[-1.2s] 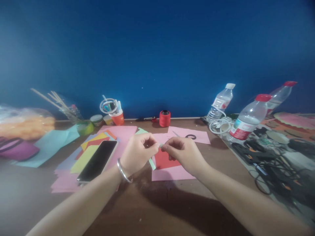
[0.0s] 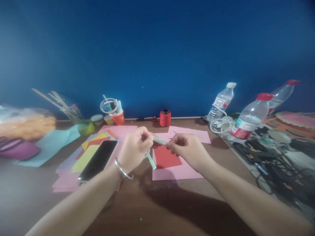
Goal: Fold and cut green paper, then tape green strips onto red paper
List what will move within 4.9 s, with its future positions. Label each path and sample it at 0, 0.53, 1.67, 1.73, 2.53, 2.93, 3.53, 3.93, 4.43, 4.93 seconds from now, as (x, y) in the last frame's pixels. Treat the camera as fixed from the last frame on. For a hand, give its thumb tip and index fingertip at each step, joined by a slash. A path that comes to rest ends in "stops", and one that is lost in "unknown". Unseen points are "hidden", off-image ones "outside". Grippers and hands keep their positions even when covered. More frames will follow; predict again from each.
light green paper strip: (157, 140) (157, 139) (154, 135) (154, 135) (153, 137) (153, 137) (154, 136) (152, 136) stops
left hand: (153, 138)/(152, 142) (154, 136)/(151, 141) (158, 137)/(151, 130) (158, 136)/(150, 130) (159, 138)/(151, 127) (159, 138)/(150, 129) (161, 137)/(154, 130) (159, 138)/(153, 127) (155, 132)/(148, 123) (156, 134)/(147, 123)
right hand: (168, 143)/(172, 149) (168, 143)/(173, 149) (166, 141)/(172, 148) (166, 141)/(172, 148) (167, 143)/(169, 148) (167, 143)/(172, 149) (168, 143)/(173, 149) (168, 141)/(165, 146) (169, 139)/(167, 143) (168, 141)/(173, 147)

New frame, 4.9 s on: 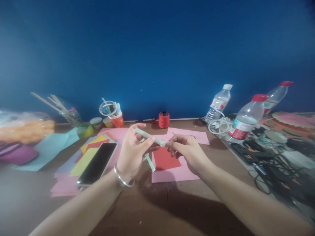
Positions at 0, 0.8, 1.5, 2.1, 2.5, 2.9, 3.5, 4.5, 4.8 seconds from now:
light green paper strip: (150, 137) (152, 138) (158, 143) (154, 137) (171, 157) (171, 159) (171, 160) (163, 155) (163, 155)
left hand: (154, 136)/(146, 126) (152, 136)/(145, 127) (152, 136)/(146, 129) (141, 128)/(133, 121) (161, 144)/(156, 137) (156, 144)/(159, 147) (155, 145)/(157, 149) (159, 151)/(161, 155) (159, 150)/(161, 156)
right hand: (166, 143)/(171, 149) (164, 145)/(165, 150) (163, 144)/(160, 147) (166, 142)/(166, 149) (164, 144)/(166, 149) (164, 145)/(167, 150) (163, 147)/(165, 152) (168, 150)/(167, 156) (168, 149)/(168, 157)

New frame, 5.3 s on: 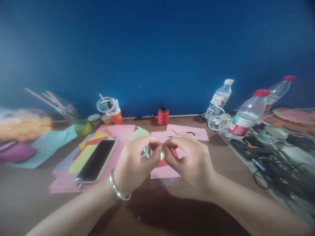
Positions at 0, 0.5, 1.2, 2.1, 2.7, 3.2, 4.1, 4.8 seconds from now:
light green paper strip: (162, 155) (162, 144) (147, 125) (145, 125) (149, 128) (149, 128) (154, 133) (151, 145)
white tape backing strip: hidden (168, 147) (180, 127) (189, 121) stops
left hand: (158, 147)/(160, 153) (157, 143)/(159, 146) (136, 125)/(138, 126) (135, 126)/(134, 126) (140, 127)/(143, 126) (140, 128)/(138, 129) (139, 127)/(140, 129) (158, 145)/(160, 146)
right hand: (168, 147)/(167, 154) (172, 144)/(170, 147) (186, 127)/(187, 128) (196, 120)/(198, 117) (167, 133)/(163, 131) (167, 133)/(166, 130) (169, 132)/(172, 129) (166, 145)/(160, 137)

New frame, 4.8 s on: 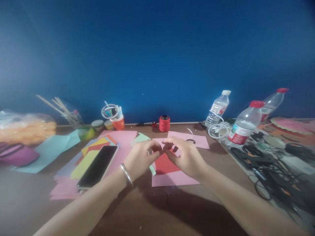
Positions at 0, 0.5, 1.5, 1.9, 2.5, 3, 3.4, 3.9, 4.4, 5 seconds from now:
light green paper strip: (154, 151) (161, 149) (159, 160) (159, 162) (160, 165) (160, 165) (158, 167) (159, 157) (165, 154) (173, 160)
left hand: (161, 151)/(163, 152) (161, 148)/(159, 152) (161, 148)/(163, 144) (161, 149)/(164, 150) (164, 149)/(165, 154) (164, 149)/(166, 153) (164, 145)/(169, 154) (162, 147)/(163, 149) (165, 150)/(161, 140) (159, 148)/(160, 145)
right hand: (169, 151)/(162, 144) (172, 139)/(171, 135) (165, 149)/(165, 146) (165, 149)/(166, 147) (169, 150)/(166, 152) (170, 153)/(165, 152) (172, 153)/(167, 152) (178, 148)/(173, 143) (164, 154)/(166, 154) (167, 147)/(163, 150)

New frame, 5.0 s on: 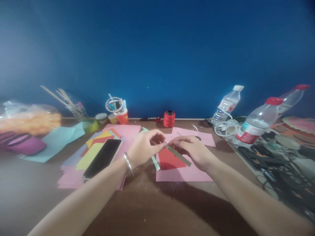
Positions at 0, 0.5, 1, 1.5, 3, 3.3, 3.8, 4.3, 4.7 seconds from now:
light green paper strip: (179, 156) (168, 139) (167, 145) (164, 163) (163, 167) stops
left hand: (166, 144)/(166, 141) (158, 134)/(157, 131) (164, 139)/(167, 138) unknown
right hand: (174, 143)/(169, 146) (175, 138)/(173, 138) (173, 146)/(172, 150) (169, 160)/(174, 163) (168, 165)/(172, 168) (171, 165)/(173, 167) stops

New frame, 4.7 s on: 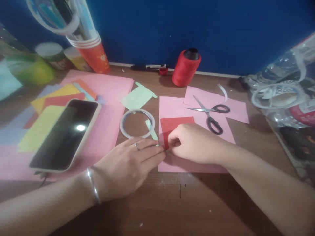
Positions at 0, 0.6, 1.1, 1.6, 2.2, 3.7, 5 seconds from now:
right hand: (180, 151)/(183, 156) (181, 150)/(184, 155) (179, 150)/(182, 156) (178, 150)/(183, 156) (178, 150)/(185, 155) (174, 152)/(182, 156) (184, 149)/(190, 153)

